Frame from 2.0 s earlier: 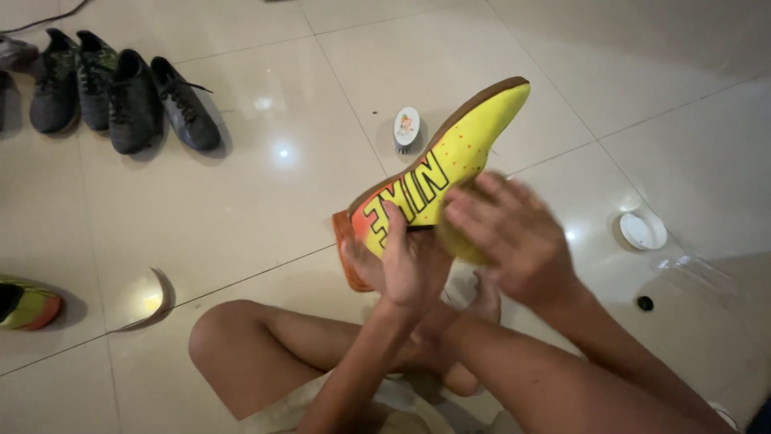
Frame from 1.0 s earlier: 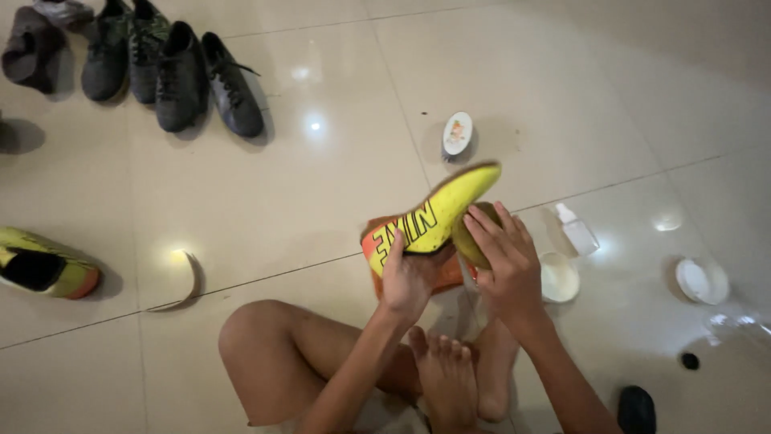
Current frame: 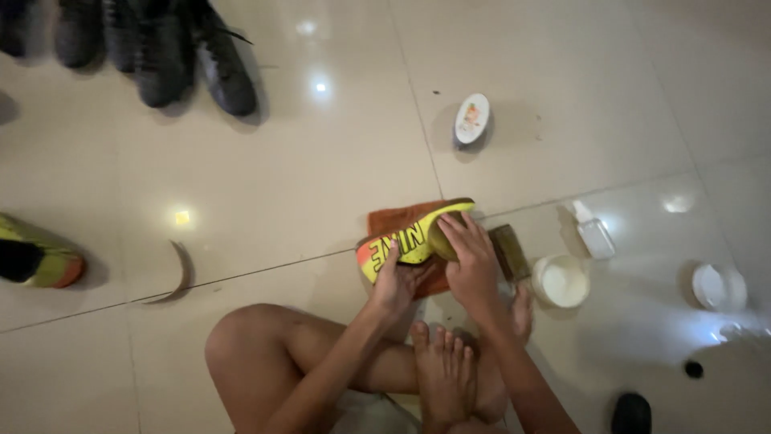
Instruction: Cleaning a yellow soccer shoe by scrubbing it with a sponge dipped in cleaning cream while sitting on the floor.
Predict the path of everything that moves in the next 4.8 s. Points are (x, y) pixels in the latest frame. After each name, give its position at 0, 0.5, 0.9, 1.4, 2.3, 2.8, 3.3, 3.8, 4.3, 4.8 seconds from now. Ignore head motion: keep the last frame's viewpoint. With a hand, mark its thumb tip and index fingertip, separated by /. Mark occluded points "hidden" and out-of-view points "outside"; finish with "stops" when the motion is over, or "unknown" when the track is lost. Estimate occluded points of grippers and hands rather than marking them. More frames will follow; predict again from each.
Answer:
round olive-yellow sponge: (449, 235) (450, 235) (440, 245) (426, 245) (430, 243) (430, 250) (432, 247) (440, 237) (441, 232) (459, 227)
right hand: (461, 264)/(436, 222) (463, 257)/(438, 217) (457, 271)/(429, 230) (442, 271)/(414, 231) (451, 266)/(424, 228) (432, 276)/(421, 235) (449, 269)/(426, 231) (456, 255)/(426, 224) (455, 247)/(426, 226) (468, 241)/(454, 214)

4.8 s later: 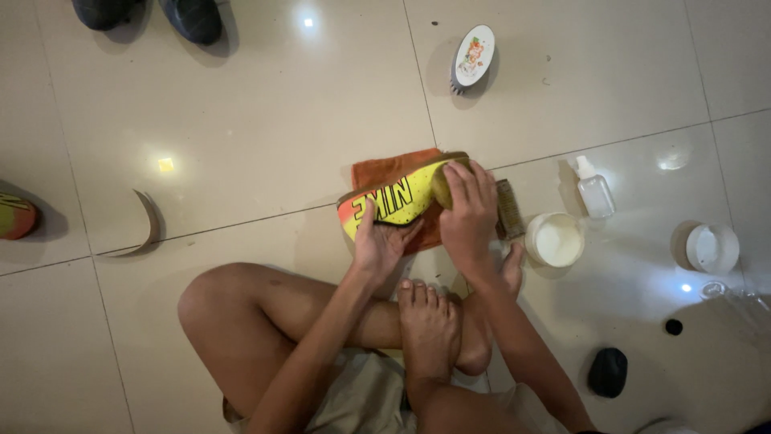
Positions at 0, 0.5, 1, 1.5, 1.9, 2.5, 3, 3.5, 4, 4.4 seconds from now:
round olive-yellow sponge: (452, 183) (440, 183) (405, 194) (409, 189) (415, 196) (566, 242) (548, 245) stops
right hand: (461, 199)/(447, 168) (449, 203)/(428, 171) (416, 215)/(392, 177) (421, 207)/(397, 174) (434, 218)/(394, 183) (575, 262)/(572, 232) (559, 262)/(563, 228) (555, 261)/(551, 233) (556, 261)/(550, 238) (557, 264)/(553, 239)

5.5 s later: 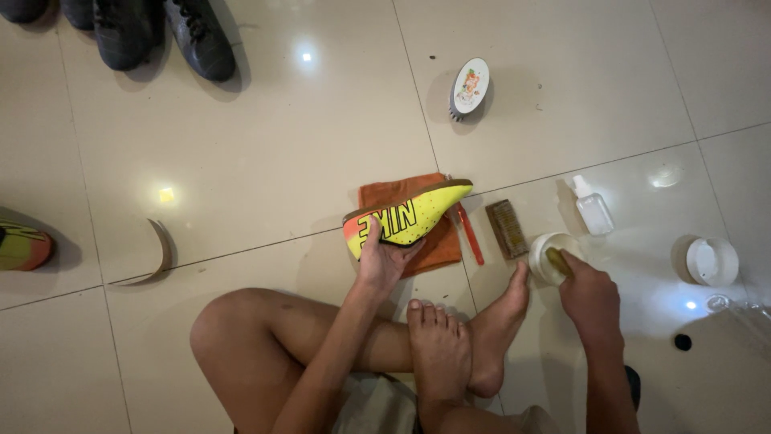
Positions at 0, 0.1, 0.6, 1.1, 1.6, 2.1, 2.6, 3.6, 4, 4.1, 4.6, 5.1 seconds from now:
yellow Nike soccer shoe: (406, 216) (406, 215) (405, 214) (389, 207) (388, 206) (388, 211) (388, 212) (390, 216) (390, 209) (392, 210) (393, 211) (394, 203)
round olive-yellow sponge: (558, 262) (552, 270) (480, 234) (453, 202) (410, 215) (415, 211) (400, 204) (404, 212) (379, 213) (384, 212) (388, 222) (394, 224)
left hand: (367, 212)/(402, 211) (366, 210)/(401, 209) (363, 209)/(399, 208) (350, 209)/(380, 201) (348, 207)/(388, 200) (350, 211)/(391, 202) (346, 212)/(389, 200) (349, 214)/(385, 197) (352, 217)/(386, 203) (350, 216)/(387, 203) (354, 217)/(398, 206) (354, 216)/(401, 207)
right hand: (571, 282)/(563, 254) (567, 290)/(556, 263) (485, 231)/(473, 207) (455, 205)/(451, 195) (424, 228)/(395, 206) (427, 226)/(394, 203) (402, 214)/(380, 194) (414, 225)/(384, 201) (392, 220)/(370, 200) (388, 224)/(366, 203) (401, 219)/(376, 207) (408, 230)/(388, 201)

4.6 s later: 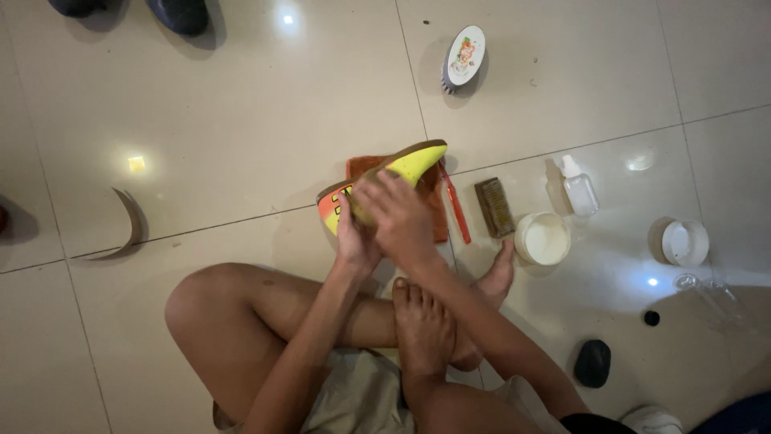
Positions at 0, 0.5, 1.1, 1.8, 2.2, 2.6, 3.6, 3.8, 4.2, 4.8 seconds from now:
round olive-yellow sponge: (373, 199) (380, 201) (387, 209) (405, 191) (411, 185) (412, 188) (434, 154) (401, 184) (404, 176) (423, 168)
right hand: (387, 196)/(362, 183) (394, 207)/(374, 176) (404, 219)/(374, 195) (406, 203)/(387, 182) (411, 201)/(392, 175) (409, 200)/(391, 176) (438, 171)/(429, 134) (414, 194)/(394, 161) (405, 182)/(395, 157) (427, 187)/(410, 155)

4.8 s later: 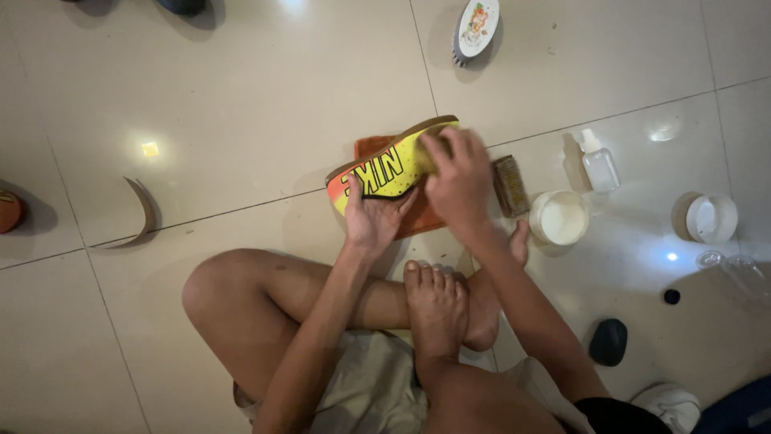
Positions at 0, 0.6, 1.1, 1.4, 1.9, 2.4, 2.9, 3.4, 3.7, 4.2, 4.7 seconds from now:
round olive-yellow sponge: (435, 151) (435, 144) (422, 156) (436, 149) (449, 147) (413, 159) (438, 149) (449, 144) (430, 157) (436, 155) (438, 152)
left hand: (343, 172)/(394, 161) (352, 169)/(394, 158) (377, 168)/(398, 166) (375, 167)/(399, 163) (372, 167)/(395, 159) stops
right hand: (440, 171)/(422, 138) (443, 164)/(426, 134) (433, 178)/(412, 147) (451, 168)/(425, 141) (460, 162)/(446, 132) (419, 179)/(400, 149) (447, 167)/(425, 141) (460, 164)/(438, 135) (445, 179)/(421, 150) (443, 183)/(422, 147) (447, 176)/(423, 140)

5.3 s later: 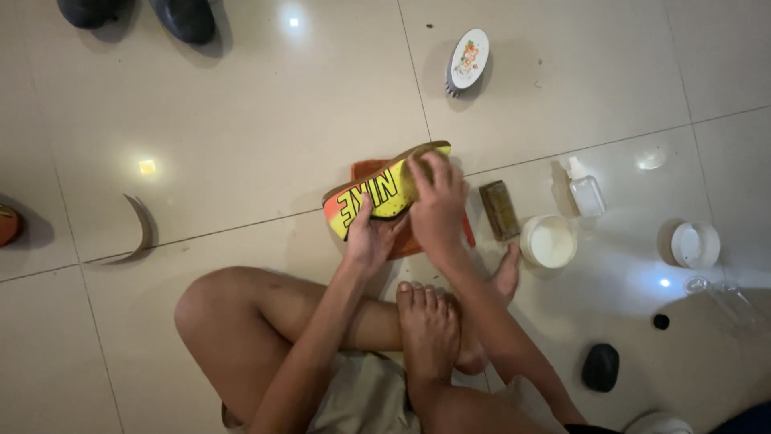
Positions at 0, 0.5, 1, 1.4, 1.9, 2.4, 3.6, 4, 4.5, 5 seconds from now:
round olive-yellow sponge: (422, 174) (415, 178) (435, 169) (416, 186) (423, 181) (438, 173) (413, 192) (415, 191) (410, 193) (407, 192)
right hand: (430, 195)/(410, 161) (431, 196)/(403, 163) (442, 188)/(425, 156) (426, 204)/(408, 165) (423, 198)/(414, 164) (437, 186)/(433, 155) (425, 212)/(402, 177) (426, 211)/(404, 173) (420, 213)/(401, 175) (416, 210)/(395, 171)

